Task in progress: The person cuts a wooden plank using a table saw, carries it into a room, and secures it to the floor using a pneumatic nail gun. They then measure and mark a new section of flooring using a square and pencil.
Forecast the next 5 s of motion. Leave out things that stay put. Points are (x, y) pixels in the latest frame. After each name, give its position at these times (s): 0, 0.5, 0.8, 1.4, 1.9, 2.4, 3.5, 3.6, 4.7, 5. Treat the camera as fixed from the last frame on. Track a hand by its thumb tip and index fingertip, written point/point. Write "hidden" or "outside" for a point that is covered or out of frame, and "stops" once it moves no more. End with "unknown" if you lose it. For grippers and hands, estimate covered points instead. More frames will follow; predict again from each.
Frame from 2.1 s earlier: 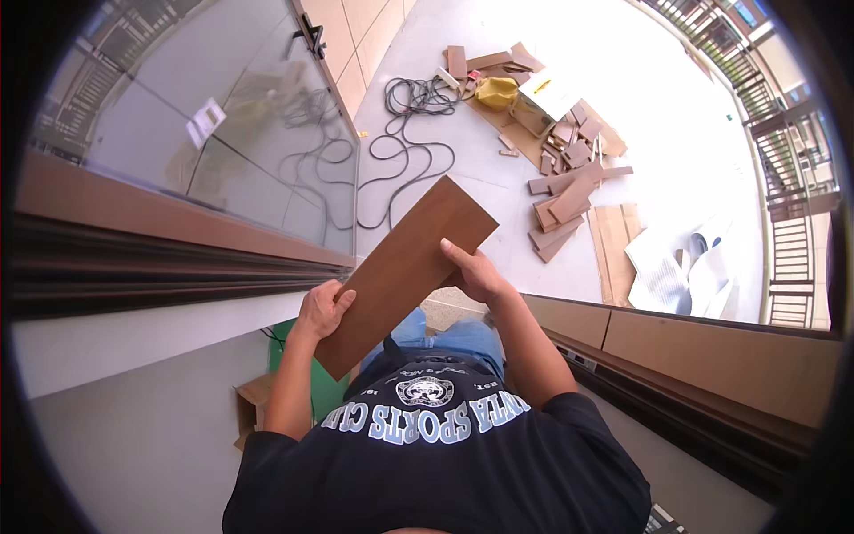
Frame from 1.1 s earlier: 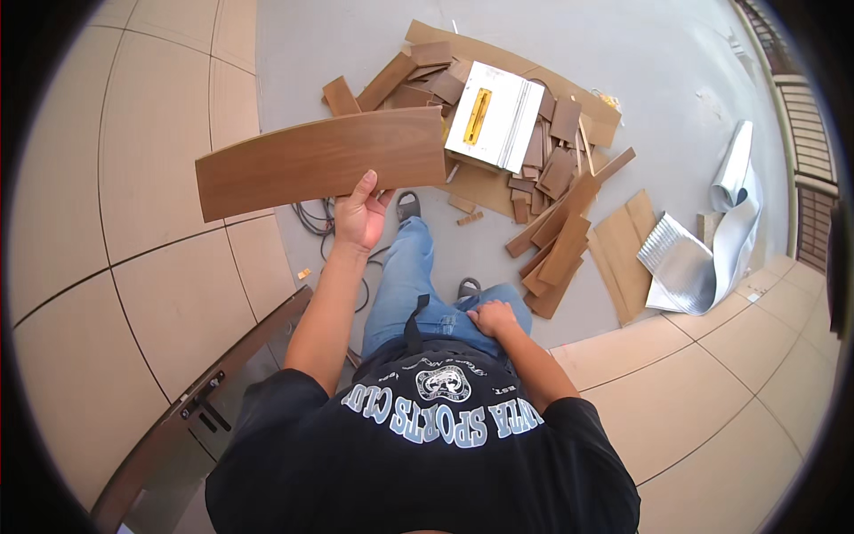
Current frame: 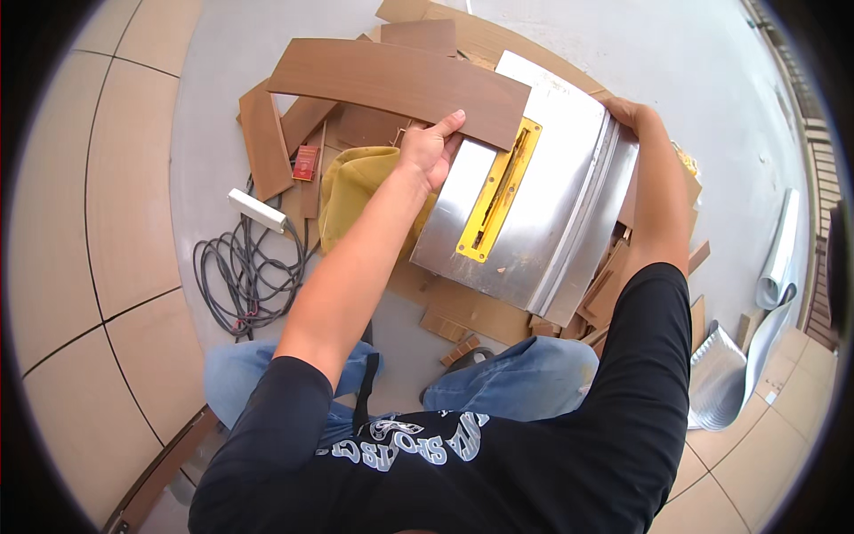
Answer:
brown wooden floor plank: (400, 84) (404, 77) (402, 75) (405, 69) (404, 73) (406, 74) (399, 83) (397, 85) (394, 95) (389, 98)
left hand: (462, 111)/(461, 105) (468, 108)/(462, 105) (470, 109)/(462, 104) (475, 106)/(469, 103) (474, 110)/(468, 108) (474, 113)/(469, 114) (465, 120)/(460, 121) (464, 120)/(460, 122) (460, 133)/(455, 129) (457, 140)/(450, 132)
right hand: (586, 103)/(587, 121) (584, 106)/(587, 121) (581, 106)/(583, 121) (607, 199)/(622, 206) (603, 202)/(613, 207) unknown

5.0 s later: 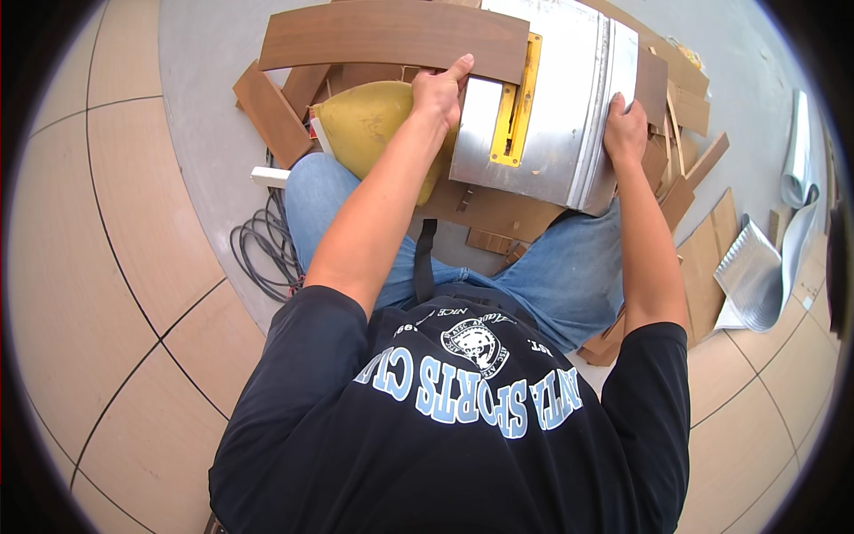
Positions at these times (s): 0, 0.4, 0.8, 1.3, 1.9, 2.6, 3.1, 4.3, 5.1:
brown wooden floor plank: (395, 35) (393, 42) (392, 48) (389, 56) (387, 68) (384, 75) (384, 80) stops
left hand: (470, 57)/(461, 52) (468, 65)/(460, 60) (466, 72)/(456, 64) (463, 81)/(453, 72) (458, 93)/(448, 84) (454, 103)/(447, 95) (454, 109)/(447, 101) stops

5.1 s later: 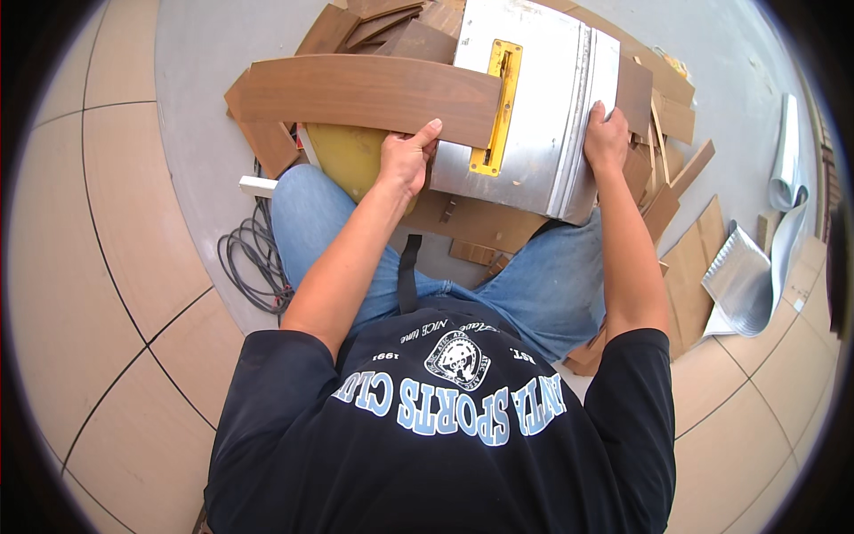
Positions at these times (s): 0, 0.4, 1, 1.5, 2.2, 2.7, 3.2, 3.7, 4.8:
brown wooden floor plank: (372, 92) (377, 88) (330, 68) (329, 78) outside outside outside hidden outside
left hand: (438, 122)/(433, 114) (439, 117)/(435, 108) (337, 106)/(353, 84) (327, 152)/(357, 117) outside outside outside outside outside
right hand: (598, 104)/(608, 110) (600, 106)/(609, 111) (582, 6)/(589, 7) (627, 69)/(594, 55) outside outside outside outside outside

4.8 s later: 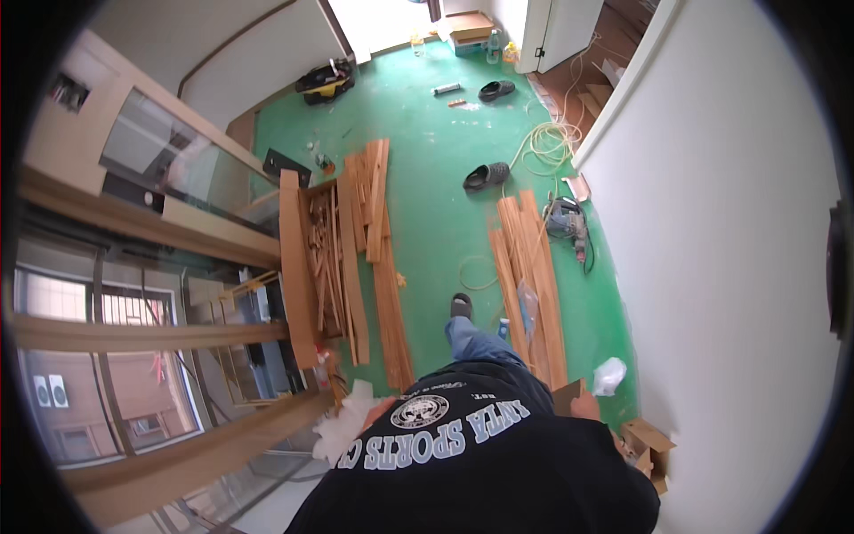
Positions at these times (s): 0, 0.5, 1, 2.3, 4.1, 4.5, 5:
brown wooden floor plank: (570, 398) (538, 152) (550, 113) (629, 22) (742, 151) (763, 157) (783, 166)
left hand: (405, 410)/(399, 401) (391, 149)/(390, 150) (448, 21)/(443, 25) (639, 27)/(635, 33) (745, 146)/(736, 146) (765, 152)/(758, 154) (784, 163)/(781, 166)
right hand: (573, 392)/(580, 385) (549, 169)/(561, 170) (556, 115)/(565, 123) (638, 19)/(639, 27) (760, 174)/(758, 177) (778, 185)/(775, 189) (790, 196)/(789, 198)

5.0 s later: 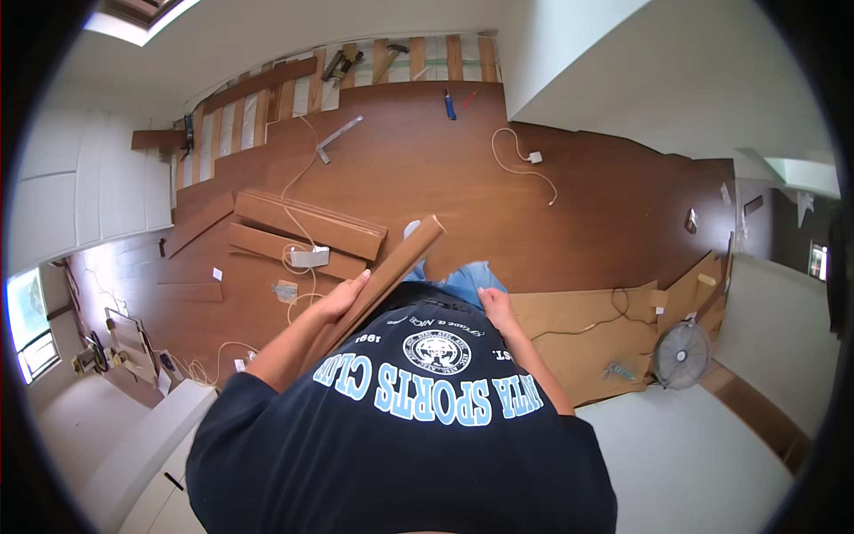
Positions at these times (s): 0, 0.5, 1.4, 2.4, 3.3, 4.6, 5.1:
brown wooden floor plank: (378, 287) (439, 87) (465, 60) (451, 61) (445, 57) (447, 57) (464, 54)
thin white strip: (420, 72) (420, 72) (420, 72) (420, 77) (387, 74) stops
left hand: (368, 274)/(378, 293) (412, 106)/(401, 135) (475, 63)/(465, 67) (419, 78)/(419, 75) (425, 65)/(424, 58) stops
right hand: (479, 289)/(483, 303) (514, 195)/(511, 208) (506, 133)/(513, 133) (466, 65)/(466, 61) (463, 67)/(464, 63) (464, 67)/(464, 64) (469, 61)/(472, 61)

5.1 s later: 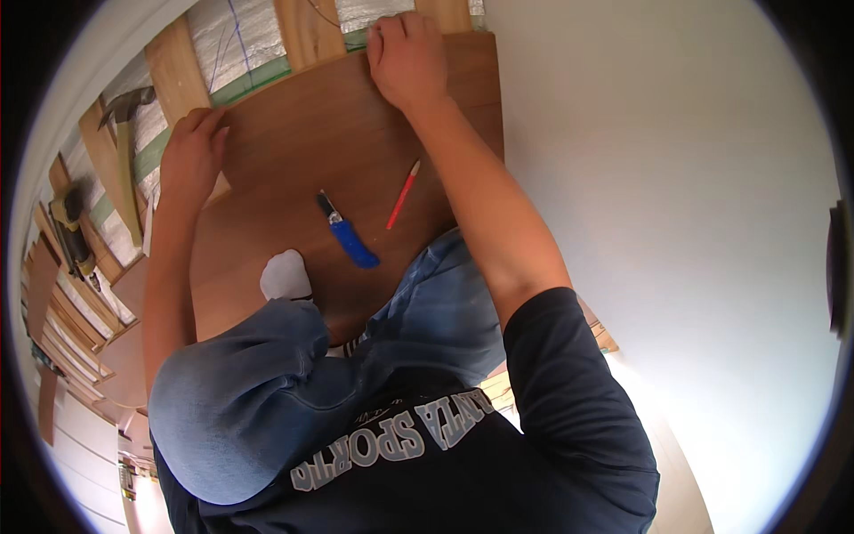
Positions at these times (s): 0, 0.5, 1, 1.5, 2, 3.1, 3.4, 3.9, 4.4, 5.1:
brown wooden floor plank: (358, 100) (398, 76) (323, 128) (308, 135) (308, 135) (325, 105) (322, 108) (324, 115) (326, 114) (311, 118)
yellow-green pneumatic nail gun: (69, 227) (69, 227) (69, 227) (75, 213) (180, 186) (511, 37) (510, 43) (514, 39) (521, 38) (312, 76)
left hand: (220, 129)/(221, 110) (239, 144)/(222, 109) (247, 156)/(228, 110) (95, 255)/(76, 248) (216, 273)/(179, 224) (398, 83)/(421, 38) (400, 86)/(421, 40) (395, 88)/(413, 37) (391, 85)/(411, 40) (313, 184)/(315, 178)
right hand: (368, 35)/(379, 29) (392, 36)/(404, 38) (402, 92)/(427, 51) (424, 208)/(426, 189) (211, 201)/(214, 181) (521, 37)/(506, 28) (515, 38)/(500, 27) (516, 42)/(506, 33) (522, 42)/(510, 33) (324, 84)/(335, 61)

